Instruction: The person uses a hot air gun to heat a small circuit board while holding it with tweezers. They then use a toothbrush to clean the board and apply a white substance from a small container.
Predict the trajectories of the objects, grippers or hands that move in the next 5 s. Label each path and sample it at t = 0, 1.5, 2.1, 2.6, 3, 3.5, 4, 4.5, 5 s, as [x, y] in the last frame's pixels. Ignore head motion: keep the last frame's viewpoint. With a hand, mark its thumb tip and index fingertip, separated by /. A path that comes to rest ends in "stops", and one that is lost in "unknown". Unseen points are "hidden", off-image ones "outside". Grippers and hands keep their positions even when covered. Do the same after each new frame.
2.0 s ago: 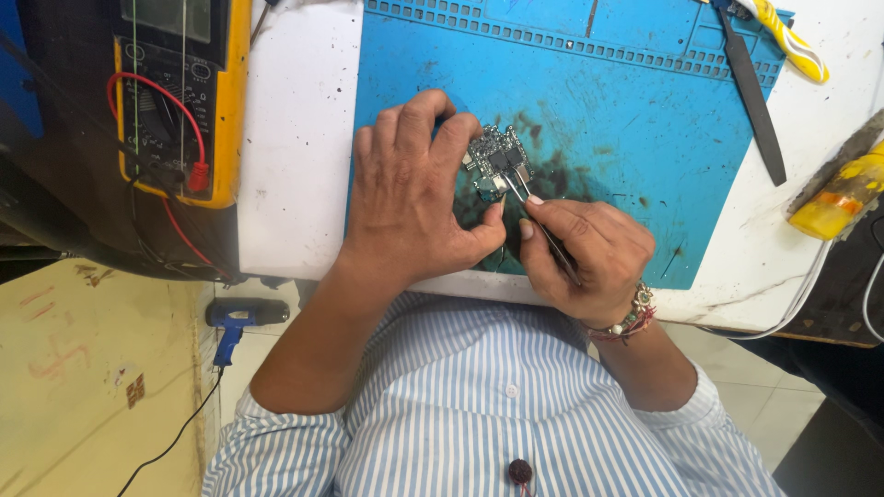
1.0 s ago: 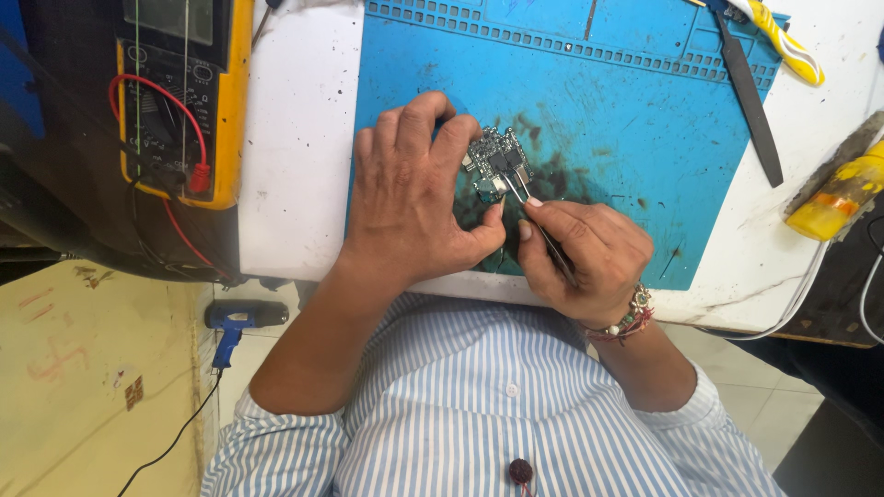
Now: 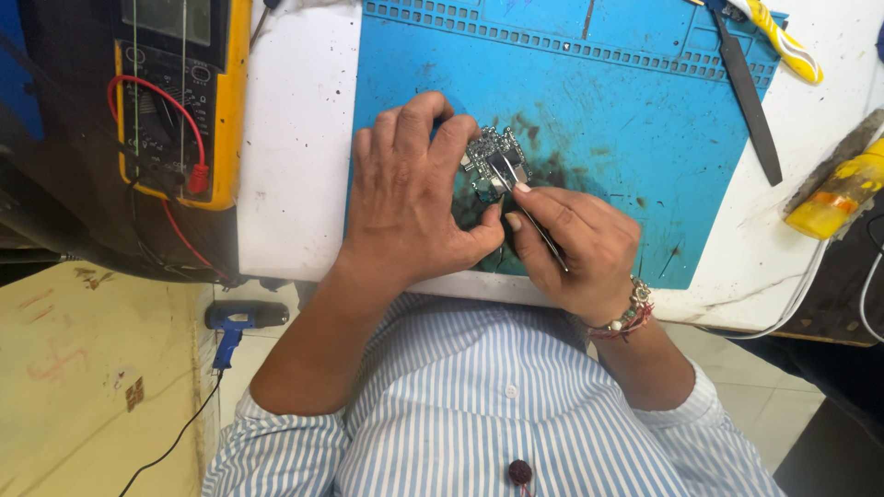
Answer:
small green circuit board: [492, 162] [484, 183] [487, 177] stops
metal tweezers: [530, 217] [582, 277] [546, 270] [536, 262] stops
left hand: [490, 209]/[469, 127] [481, 226]/[467, 155] [487, 220]/[467, 152] stops
right hand: [519, 216]/[524, 193] [556, 212]/[563, 195] [527, 234]/[531, 219] [520, 234]/[523, 216] stops

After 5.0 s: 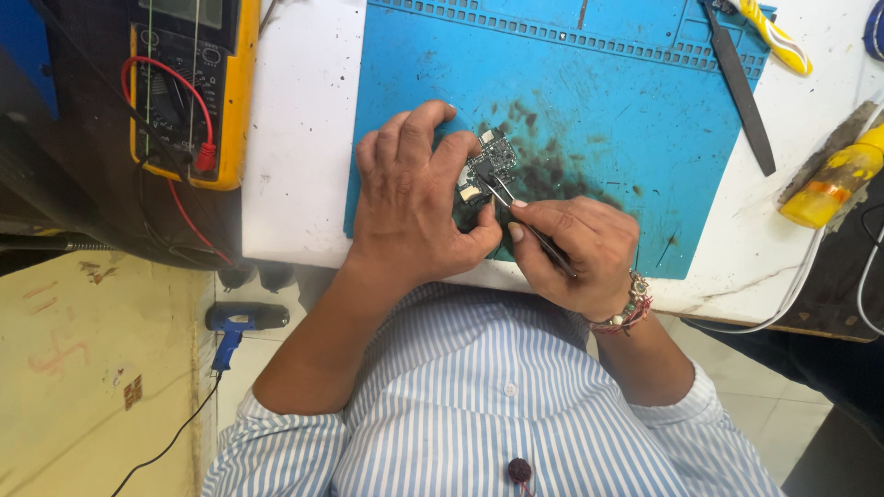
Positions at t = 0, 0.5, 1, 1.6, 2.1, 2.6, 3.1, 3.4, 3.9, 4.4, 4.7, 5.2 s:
metal tweezers: [533, 229] [526, 232] [529, 230] [588, 181] [674, 115] stops
yellow and white toothbrush: [762, 26] [762, 26] [762, 26] [762, 26] [750, 21] [792, 36] [732, 66] [597, 168] [544, 171] [557, 170] [545, 174] [598, 116]
right hand: [517, 227]/[517, 206] [511, 233]/[510, 212] [516, 228]/[514, 208] [574, 180]/[589, 148] [752, 106]/[768, 59] [784, 78]/[796, 45] [686, 99]/[712, 80] [608, 171]/[615, 159] [561, 177]/[569, 164] [567, 179]/[577, 167] [554, 181]/[560, 169] [607, 125]/[629, 120]

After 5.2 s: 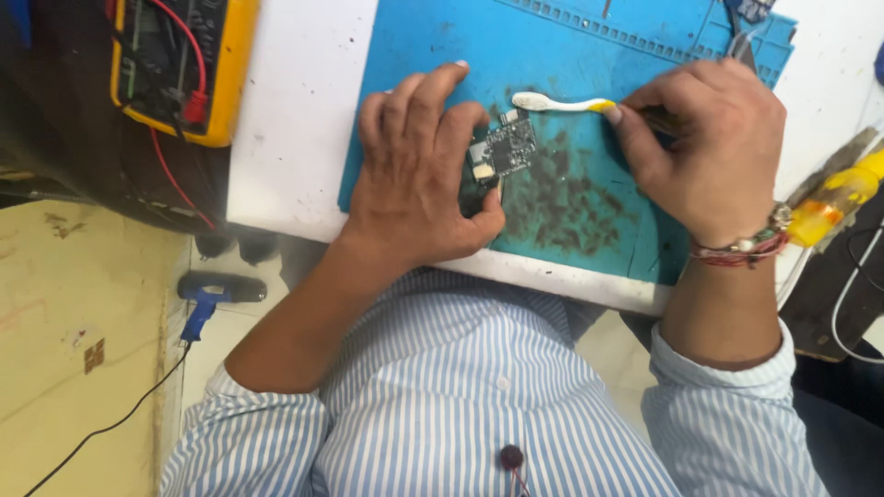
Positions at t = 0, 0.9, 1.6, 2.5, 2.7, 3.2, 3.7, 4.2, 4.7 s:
small green circuit board: [503, 148] [494, 168] [492, 169] [493, 169] [491, 168] [490, 170] [493, 168] [493, 166] [485, 164]
yellow and white toothbrush: [610, 108] [558, 167] [550, 167] [578, 162] [576, 163] [574, 169] [585, 161] [570, 179] [565, 170]
left hand: [488, 198]/[475, 124] [487, 208]/[489, 140] [488, 205]/[487, 133] stops
right hand: [616, 119]/[638, 115] [544, 177]/[528, 167] [536, 179]/[508, 165] [538, 175]/[507, 163] [534, 180]/[504, 169] [528, 182]/[498, 171] [541, 185]/[506, 169] [530, 192]/[499, 182] [531, 188]/[496, 175]

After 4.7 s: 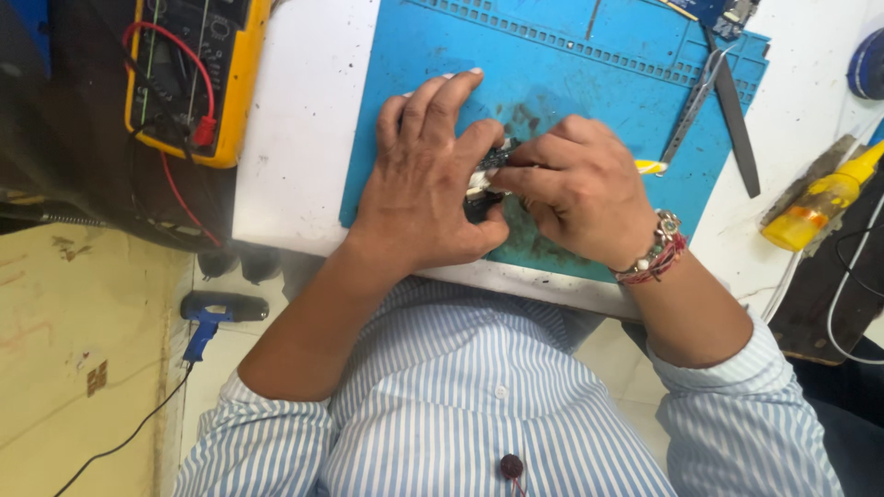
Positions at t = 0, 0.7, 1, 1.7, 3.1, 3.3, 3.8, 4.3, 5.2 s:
yellow and white toothbrush: [566, 174] [570, 170] [564, 173] [582, 159] [591, 165] [593, 155] [617, 139] [613, 139] [584, 185]
right hand: [532, 193]/[500, 180] [535, 191]/[505, 181] [533, 195]/[499, 187] [543, 181]/[514, 172] [552, 189]/[518, 174] [549, 188]/[517, 177] [587, 145]/[574, 142] [570, 142]/[575, 134] [546, 187]/[522, 180]

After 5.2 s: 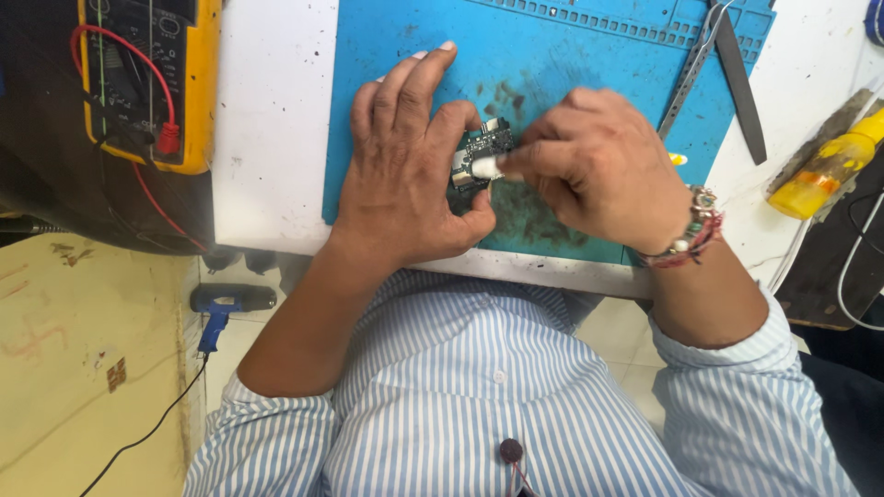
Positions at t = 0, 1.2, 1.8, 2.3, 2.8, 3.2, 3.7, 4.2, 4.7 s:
small green circuit board: [482, 155] [491, 144] [483, 159] [485, 156] [485, 156] [504, 123] [511, 115] stops
yellow and white toothbrush: [577, 163] [615, 96] [622, 104] stops
small white magnifying loupe: hidden hidden hidden [515, 83] [504, 166] [501, 157] [495, 165] stops
left hand: [479, 189]/[466, 123] [482, 180]/[478, 110] [487, 190]/[476, 117] [503, 198]/[476, 123] [502, 201]/[492, 146] [488, 187]/[487, 135] [492, 190]/[479, 145] stops
right hand: [536, 169]/[509, 164] [593, 95]/[591, 72] unknown

